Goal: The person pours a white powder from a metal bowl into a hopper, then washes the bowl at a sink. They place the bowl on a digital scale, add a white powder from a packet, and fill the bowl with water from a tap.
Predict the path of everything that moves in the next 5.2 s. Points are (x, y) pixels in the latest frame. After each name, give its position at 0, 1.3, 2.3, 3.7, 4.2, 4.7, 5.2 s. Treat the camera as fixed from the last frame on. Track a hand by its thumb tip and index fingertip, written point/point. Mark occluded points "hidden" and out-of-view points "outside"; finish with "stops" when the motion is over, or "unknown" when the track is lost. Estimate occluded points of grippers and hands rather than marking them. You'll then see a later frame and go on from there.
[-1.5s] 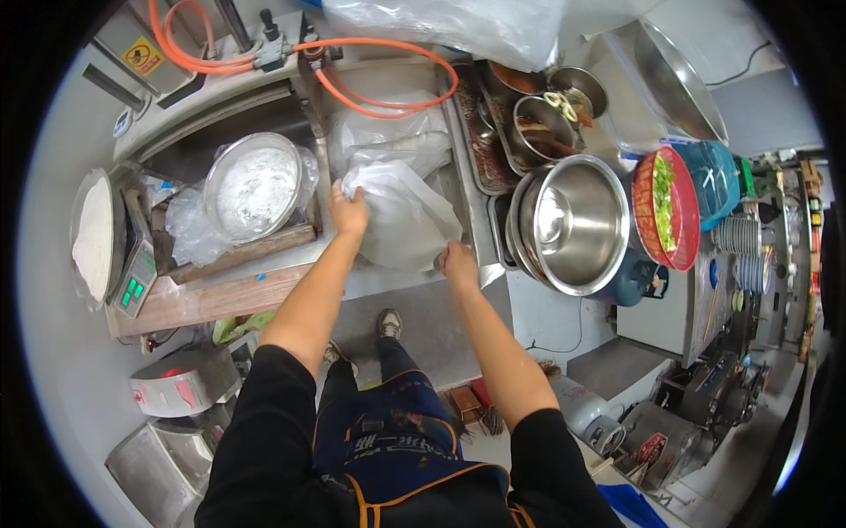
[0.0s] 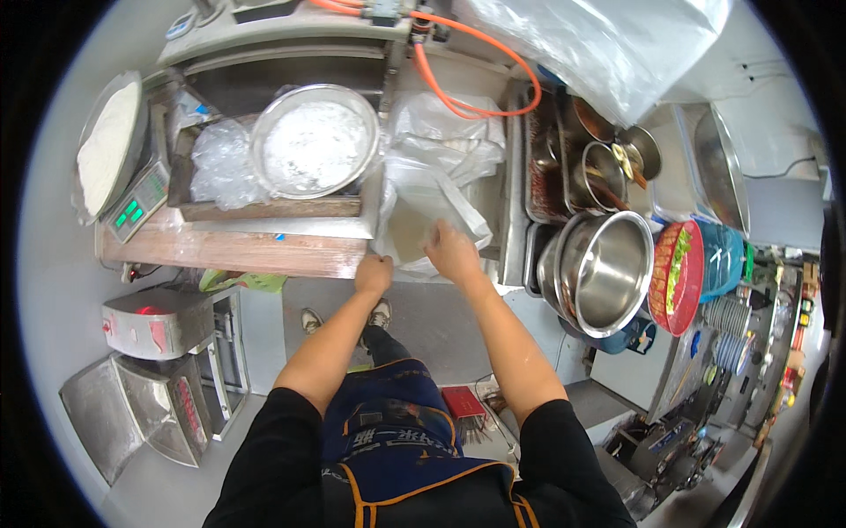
white plastic bag: (423, 222) (424, 225) (287, 301) hidden hidden hidden hidden
wide shallow metal flour bowl: (111, 143) (111, 143) (111, 143) (85, 181) (95, 345) (152, 437) (168, 442)
left hand: (386, 256)/(384, 267) (397, 241)/(398, 252) (152, 331)/(163, 332) (75, 258)/(81, 248) (106, 403)/(109, 395) (180, 481)/(180, 480) (195, 487)/(196, 486)
right hand: (424, 237)/(437, 235) (441, 233)/(456, 230) (239, 298)/(261, 292) (114, 82)/(125, 83) (85, 242)/(92, 231) (125, 364)/(134, 362) (145, 373)/(155, 372)

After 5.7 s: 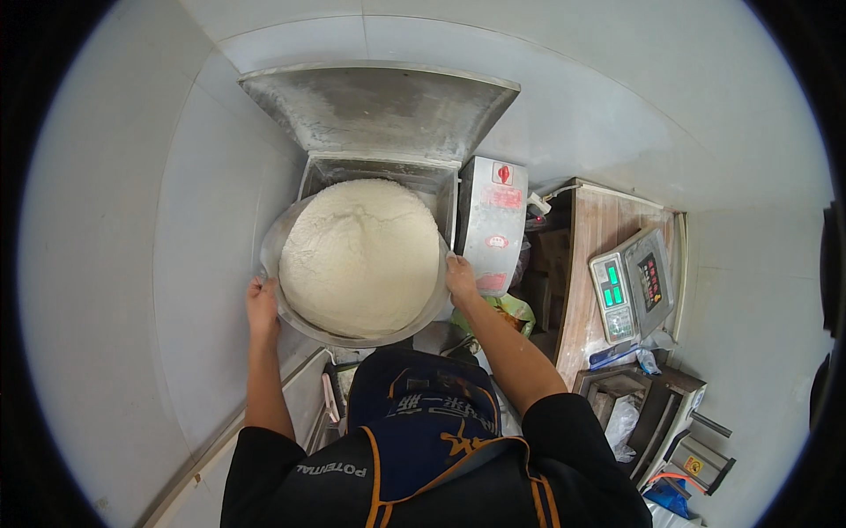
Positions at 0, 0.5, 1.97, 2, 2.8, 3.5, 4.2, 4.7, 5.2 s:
wide shallow metal flour bowl: (357, 267) (358, 261) (351, 276) (352, 277) (347, 271) (349, 288) (436, 317) (614, 346) (586, 479)
left hand: (273, 280)/(272, 279) (258, 241)/(260, 243) (263, 190)/(264, 204) (261, 189)/(262, 204) (220, 212)/(229, 217) (234, 242)/(244, 246) (321, 270)/(324, 273) (606, 278)/(596, 283) (591, 342)/(605, 329)
right hand: (449, 254)/(443, 259) (441, 265)/(432, 265) (413, 302)/(414, 305) (413, 302)/(413, 306) (430, 281)/(426, 289) (434, 282)/(429, 287) (492, 325)/(480, 340) (595, 390)/(586, 381) (531, 526)/(530, 518)

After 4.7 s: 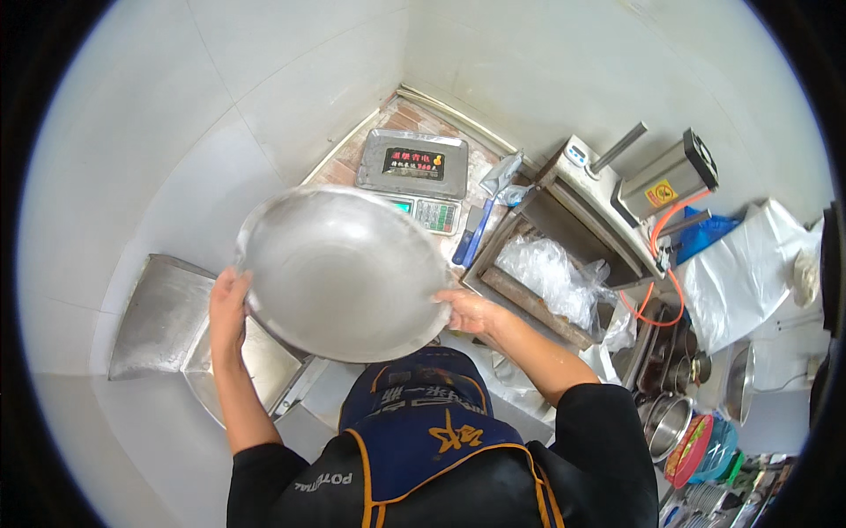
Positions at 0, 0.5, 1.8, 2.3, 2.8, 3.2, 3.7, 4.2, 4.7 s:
wide shallow metal flour bowl: (344, 273) (569, 343) (547, 512) (564, 498) (610, 468) (623, 447) hidden hidden hidden
left hand: (245, 272)/(247, 281) (406, 266)/(405, 243) (421, 341)/(428, 330) (489, 381)/(487, 375) (504, 399)/(499, 398) (525, 410)/(521, 407) (521, 481)/(513, 478) (532, 484)/(525, 481) (544, 470)/(541, 467)
right hand: (432, 296)/(422, 298) (562, 438)/(557, 430) outside (537, 519)/(535, 514) (589, 490)/(584, 488) (613, 462)/(606, 462) (619, 425)/(614, 423) (585, 450)/(582, 455) (715, 435)/(713, 430)

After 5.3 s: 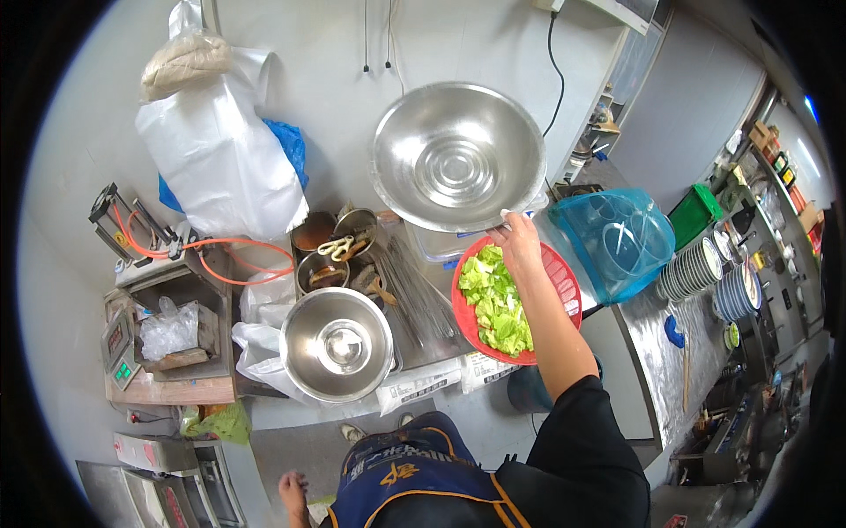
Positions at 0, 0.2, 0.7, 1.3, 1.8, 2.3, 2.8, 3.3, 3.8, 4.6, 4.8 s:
large shiny steel bowl with ringed base: (457, 157) (438, 170) (308, 270) (185, 421) (145, 428) (108, 402) (90, 360) (87, 329) (101, 325) (341, 379) (467, 422)
left hand: (292, 474)/(298, 477) (272, 438)/(281, 449) (266, 415)/(262, 398) (202, 492)/(203, 486) (160, 485)/(161, 480) (122, 458)/(120, 453) (99, 424)/(98, 417) (88, 404)/(88, 398) (97, 395)/(97, 385) (231, 422)/(236, 423) (352, 452)/(351, 453)
right hand: (507, 213)/(504, 206) (509, 247)/(506, 232) (421, 334)/(414, 320) (238, 416)/(234, 410) (169, 415)/(170, 416) (137, 390)/(138, 391) (112, 372)/(112, 369) (101, 376)/(104, 367) (111, 389)/(115, 377) outside outside

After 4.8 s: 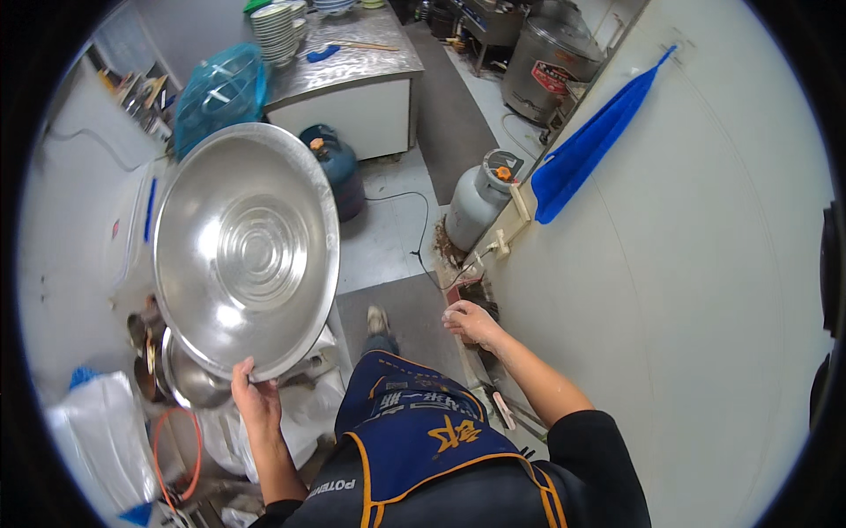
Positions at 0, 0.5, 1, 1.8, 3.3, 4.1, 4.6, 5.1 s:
large shiny steel bowl with ringed base: (247, 251) (356, 75) (450, 32) (442, 0) outside outside stops
left hand: (247, 361)/(249, 363) (318, 116)/(324, 121) (420, 38)/(424, 42) (433, 5)/(435, 9) outside outside stops
right hand: (448, 314)/(446, 315) (451, 163)/(447, 168) (489, 97)/(485, 97) (490, 33)/(490, 35) outside outside outside outside

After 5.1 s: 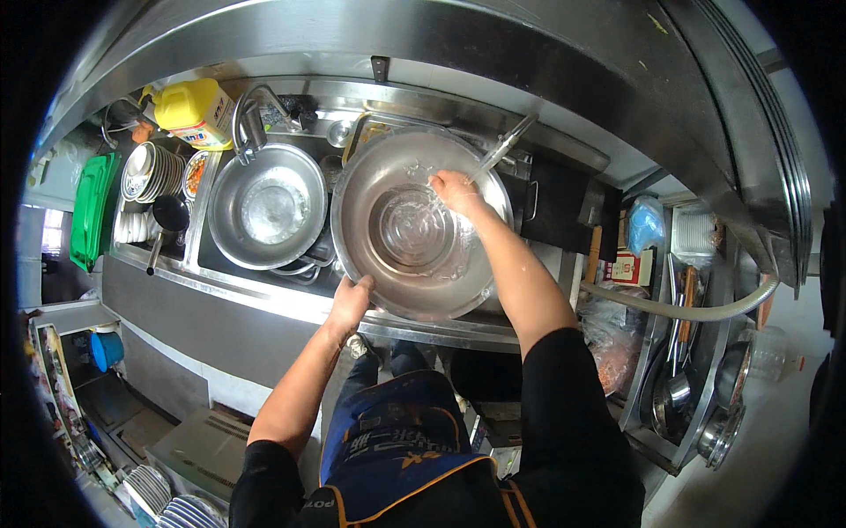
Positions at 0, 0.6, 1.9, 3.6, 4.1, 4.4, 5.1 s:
large shiny steel bowl with ringed base: (420, 223) (415, 221) (406, 202) (427, 266) (441, 271) (403, 252) (387, 229)
left hand: (371, 279)/(372, 271) (366, 277)/(369, 272) (361, 273)/(361, 262) (385, 330)/(391, 328) (389, 328)/(388, 324) (358, 319)/(361, 313) (345, 301)/(349, 295)
right hand: (432, 179)/(438, 184) (447, 161)/(446, 173) (471, 252)/(465, 237) (472, 185)/(487, 173) (337, 199)/(334, 186) (474, 186)/(475, 180) (493, 241)/(479, 243)

